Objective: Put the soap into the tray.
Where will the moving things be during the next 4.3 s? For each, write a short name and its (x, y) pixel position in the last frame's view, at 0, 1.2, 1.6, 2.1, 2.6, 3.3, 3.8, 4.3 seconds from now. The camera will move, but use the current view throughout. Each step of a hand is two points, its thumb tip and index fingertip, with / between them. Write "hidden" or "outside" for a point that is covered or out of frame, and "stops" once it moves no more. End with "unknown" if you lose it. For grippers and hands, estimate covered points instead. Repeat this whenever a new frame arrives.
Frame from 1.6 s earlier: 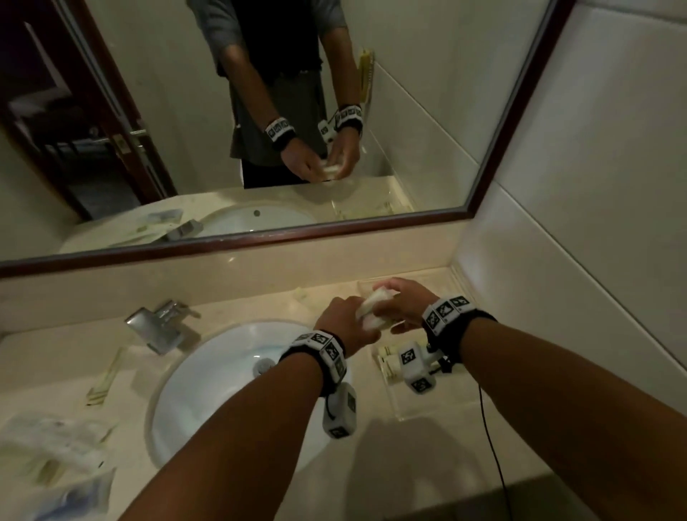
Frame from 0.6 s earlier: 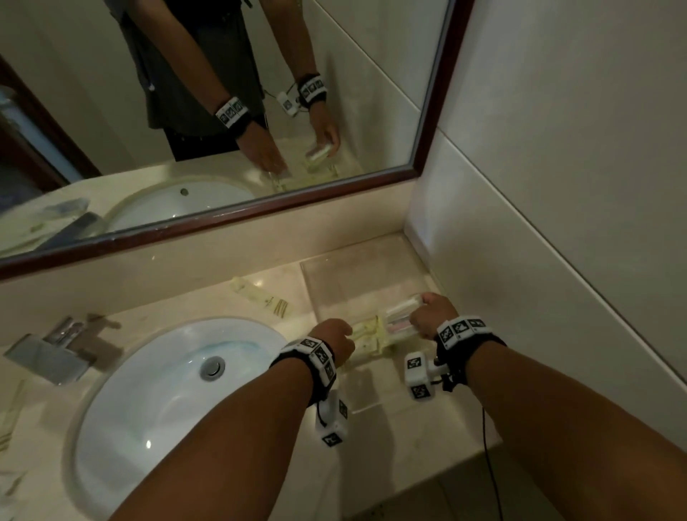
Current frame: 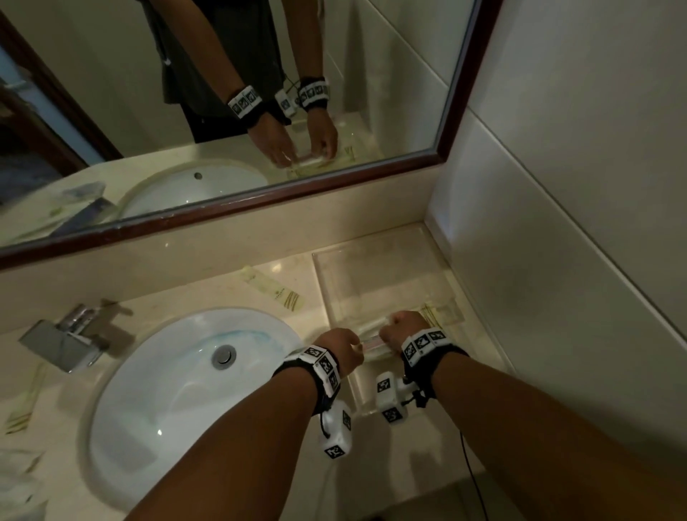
small white packet with pink stripe: (372, 337) (389, 331) (415, 328) (403, 328) (399, 327) (409, 321) (417, 318) (417, 318)
left hand: (360, 348)/(354, 338) (372, 359)/(368, 358) (385, 352)/(372, 357) (390, 353)/(386, 338) (390, 354)/(385, 334) (384, 355)/(380, 340) stops
right hand: (385, 332)/(389, 328) (409, 307)/(404, 313) (432, 319)/(440, 311) (418, 311)/(422, 314) (407, 335)/(407, 312) (397, 357)/(388, 337) (395, 351)/(394, 331) (402, 356)/(390, 331)

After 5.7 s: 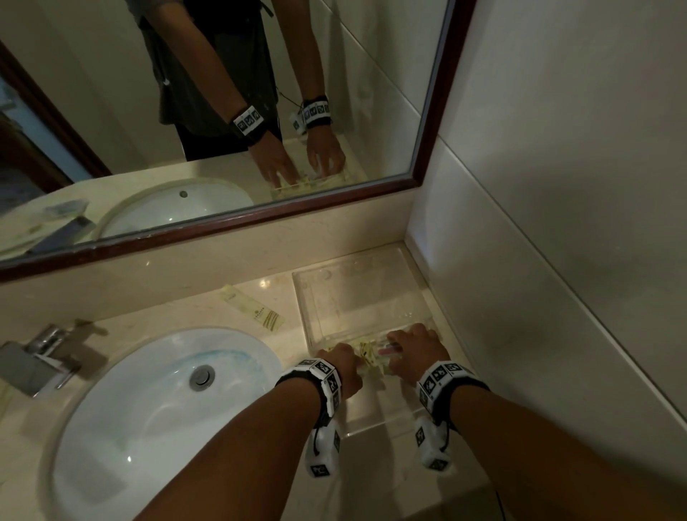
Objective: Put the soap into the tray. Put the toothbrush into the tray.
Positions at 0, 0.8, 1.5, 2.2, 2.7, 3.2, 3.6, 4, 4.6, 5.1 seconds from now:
left hand: (358, 379)/(359, 361) (267, 369)/(266, 353) outside outside outside outside outside outside outside outside
right hand: (394, 362)/(389, 337) (339, 338)/(338, 309) (102, 483)/(108, 452) outside outside outside outside outside outside outside

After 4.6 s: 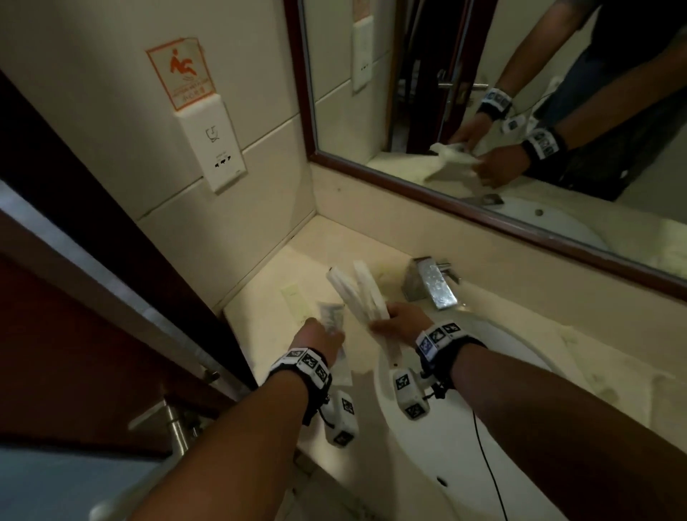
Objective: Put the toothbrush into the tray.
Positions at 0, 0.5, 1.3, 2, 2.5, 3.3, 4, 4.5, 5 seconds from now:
clear packet with blue item: (332, 318) (391, 336) (665, 464) outside outside outside outside outside outside
long white toothbrush packets: (365, 301) (435, 337) outside outside outside outside stops
left hand: (340, 333)/(323, 336) (396, 359)/(373, 349) (647, 473)/(615, 460) outside/(686, 520) outside outside outside outside outside
right hand: (368, 326)/(377, 327) (440, 375)/(443, 368) outside outside outside outside outside outside outside

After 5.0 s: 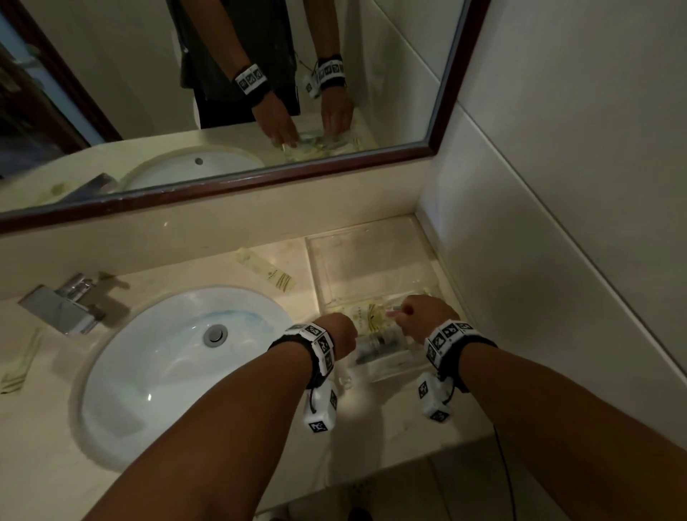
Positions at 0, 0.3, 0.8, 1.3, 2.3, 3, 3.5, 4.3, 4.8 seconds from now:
pale yellow striped sachet: (265, 270) (265, 270) (265, 270) (265, 270) (264, 267) (284, 309) (365, 320) (396, 332) (397, 333)
left hand: (349, 337)/(346, 336) (355, 342)/(353, 333) (334, 322)/(330, 312) (246, 312)/(247, 305) (201, 304)/(204, 293) (261, 310)/(265, 311) (342, 327)/(336, 338) (374, 331)/(372, 329) (382, 344)/(374, 341)
right hand: (392, 315)/(399, 326) (381, 332)/(373, 314) (369, 297)/(367, 277) (285, 289)/(284, 278) (263, 278)/(275, 266) (297, 302)/(291, 305) (382, 331)/(377, 310) (417, 346)/(407, 333) (416, 350)/(415, 330)

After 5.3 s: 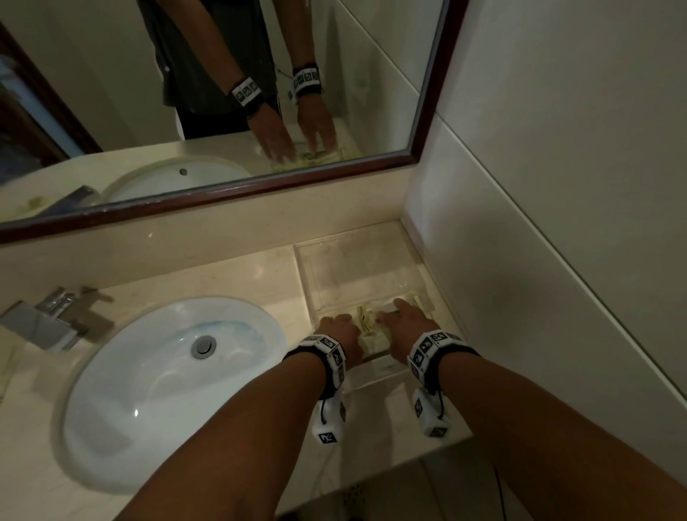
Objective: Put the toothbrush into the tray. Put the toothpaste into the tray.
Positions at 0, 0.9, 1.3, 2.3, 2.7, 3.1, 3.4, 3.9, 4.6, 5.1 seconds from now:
narrow yellow striped sachet: outside outside outside outside outside outside outside (11, 394) stops
left hand: (358, 348)/(353, 334) (356, 347)/(350, 320) (286, 342)/(274, 325) outside outside outside outside outside outside outside
right hand: (395, 345)/(378, 313) (387, 331)/(374, 299) (338, 323)/(315, 284) (21, 456)/outside outside outside outside outside outside outside

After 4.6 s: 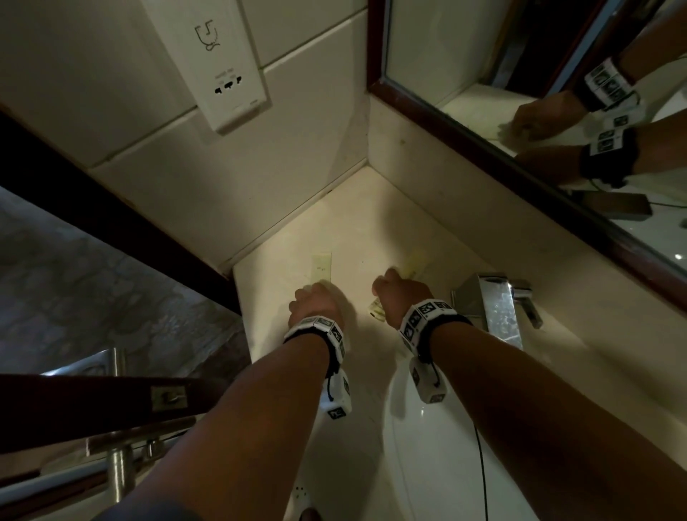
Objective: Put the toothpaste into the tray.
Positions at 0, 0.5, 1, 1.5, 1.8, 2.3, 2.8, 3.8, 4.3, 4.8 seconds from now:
pale yellow striped sachet: (321, 273) (322, 270) (330, 281) (351, 347) (380, 427) outside outside outside outside outside
narrow yellow striped sachet: (391, 295) (390, 296) (375, 306) (356, 331) (374, 395) outside outside outside outside outside
left hand: (325, 304)/(320, 297) (324, 301)/(313, 296) (331, 317)/(317, 291) (325, 358)/(328, 347) (366, 443)/(363, 429) outside outside outside outside outside
right hand: (395, 310)/(381, 290) (392, 311)/(382, 290) (383, 310)/(368, 311) (375, 337)/(369, 323) (395, 413)/(393, 415) outside outside outside outside outside

